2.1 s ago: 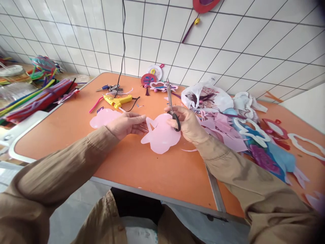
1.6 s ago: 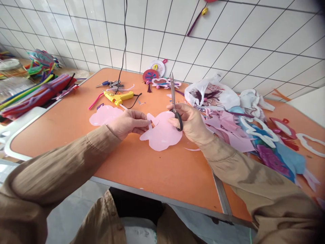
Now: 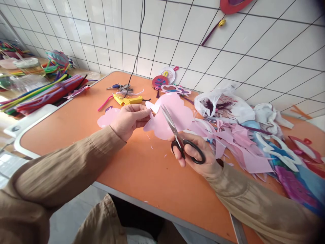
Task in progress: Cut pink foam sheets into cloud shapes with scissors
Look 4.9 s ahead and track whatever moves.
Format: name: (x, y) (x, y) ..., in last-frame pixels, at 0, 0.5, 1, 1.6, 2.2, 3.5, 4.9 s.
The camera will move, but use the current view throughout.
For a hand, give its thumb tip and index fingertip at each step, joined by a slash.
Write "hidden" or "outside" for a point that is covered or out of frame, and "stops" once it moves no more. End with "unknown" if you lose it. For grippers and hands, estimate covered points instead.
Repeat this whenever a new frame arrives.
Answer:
pink foam cloud cutout: (170, 117) (164, 114) (168, 118) (164, 116) (157, 134) (151, 133) (153, 151)
black-handled scissors: (178, 138) (190, 125) (190, 120) (187, 123) (178, 129) (176, 124) (171, 135)
left hand: (156, 110)/(150, 116) (153, 110)/(148, 112) (154, 113)/(156, 116) (159, 117)/(156, 119) (161, 125)/(156, 127) (156, 114)/(146, 120) (164, 134)/(162, 136)
right hand: (184, 145)/(172, 145) (175, 130)/(181, 125) (177, 128)/(183, 120) (174, 129)/(180, 122) (167, 139)/(171, 129) (175, 132)/(170, 129) (168, 140)/(171, 138)

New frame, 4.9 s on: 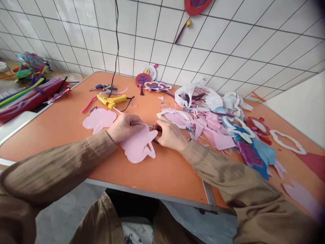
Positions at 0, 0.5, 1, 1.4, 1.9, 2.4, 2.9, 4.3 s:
pink foam cloud cutout: (138, 144) (150, 62) (148, 145) (142, 148) (143, 147) (140, 147) (149, 123) (148, 117)
black-handled scissors: (155, 129) (150, 123) (154, 122) (157, 121) (154, 121) (152, 125) (159, 137) (159, 137)
left hand: (146, 128)/(145, 129) (158, 60)/(158, 66) (156, 127)/(155, 130) (149, 130)/(148, 134) (148, 131)/(146, 134) (150, 132)/(146, 134) (142, 105)/(146, 120) (147, 119)/(143, 126)
right hand: (153, 133)/(155, 131) (151, 128)/(154, 128) (150, 126)/(150, 121) (158, 128)/(158, 128) (157, 131)/(157, 131) (157, 122)/(156, 131) (158, 119)/(164, 127) (154, 124)/(157, 126)

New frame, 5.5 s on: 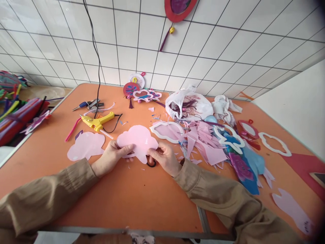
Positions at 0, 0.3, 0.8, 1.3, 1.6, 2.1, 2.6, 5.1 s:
left hand: (136, 145)/(134, 154) (137, 147)/(135, 154) (136, 143)/(134, 152) (130, 138)/(131, 152) (132, 139)/(133, 152) (133, 141)/(133, 151) (136, 147)/(136, 153) (136, 140)/(135, 151)
right hand: (145, 150)/(149, 153) (146, 149)/(150, 151) (149, 144)/(154, 150) (149, 142)/(155, 148) (149, 142)/(154, 148) (150, 144)/(154, 148) (152, 143)/(154, 148) unknown

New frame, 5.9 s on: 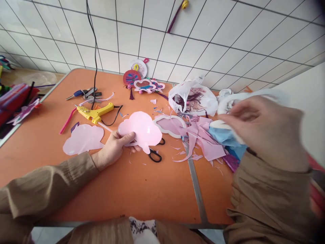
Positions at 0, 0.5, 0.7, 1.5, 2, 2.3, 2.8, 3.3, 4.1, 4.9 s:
pink foam cloud cutout: (140, 130) (148, 142) (140, 131) (145, 133) (145, 135) (145, 135) (146, 134) (147, 134) (148, 134) (150, 128)
white foam cloud outline: (244, 105) (157, 124) (160, 128) (163, 129) (157, 125) (155, 123) (150, 119) hidden hidden (132, 124)
left hand: (138, 133)/(138, 143) (143, 141)/(144, 144) (136, 132)/(131, 138) (133, 127)/(132, 132) (141, 131)/(134, 134) (140, 131)/(134, 134) (135, 127)/(132, 135) (135, 128)/(135, 134) (136, 129)/(135, 135) (136, 128)/(138, 138)
right hand: (214, 115)/(226, 115) (151, 147)/(151, 153) (172, 125)/(168, 122) (152, 138)/(157, 137) (155, 135)/(155, 126) (156, 133)/(154, 126) (157, 135)/(153, 127) (156, 134)/(154, 128) (157, 131)/(155, 130) (159, 126)/(163, 130)

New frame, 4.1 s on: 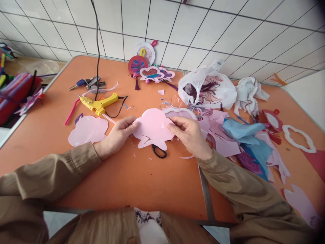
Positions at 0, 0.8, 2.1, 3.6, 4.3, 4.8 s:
pink foam cloud cutout: (154, 127) (157, 121) (159, 117) (155, 121) stops
left hand: (141, 122)/(140, 128) (142, 121)/(143, 132) (140, 133)/(144, 131) (151, 131)/(145, 137) (147, 128)/(144, 133) (143, 123)/(141, 130)
right hand: (165, 125)/(162, 123) (167, 119)/(171, 123) (170, 117)/(173, 122) (166, 121)/(169, 128) stops

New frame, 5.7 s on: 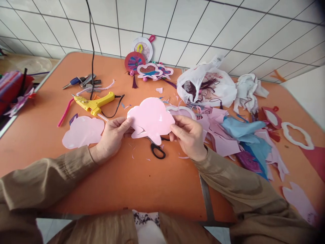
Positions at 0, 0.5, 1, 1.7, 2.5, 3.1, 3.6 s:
left hand: (138, 117)/(135, 129) (137, 119)/(135, 129) (125, 110)/(134, 125) (147, 132)/(144, 124) (146, 131)/(142, 122) (141, 123)/(140, 122) (145, 124)/(141, 126)

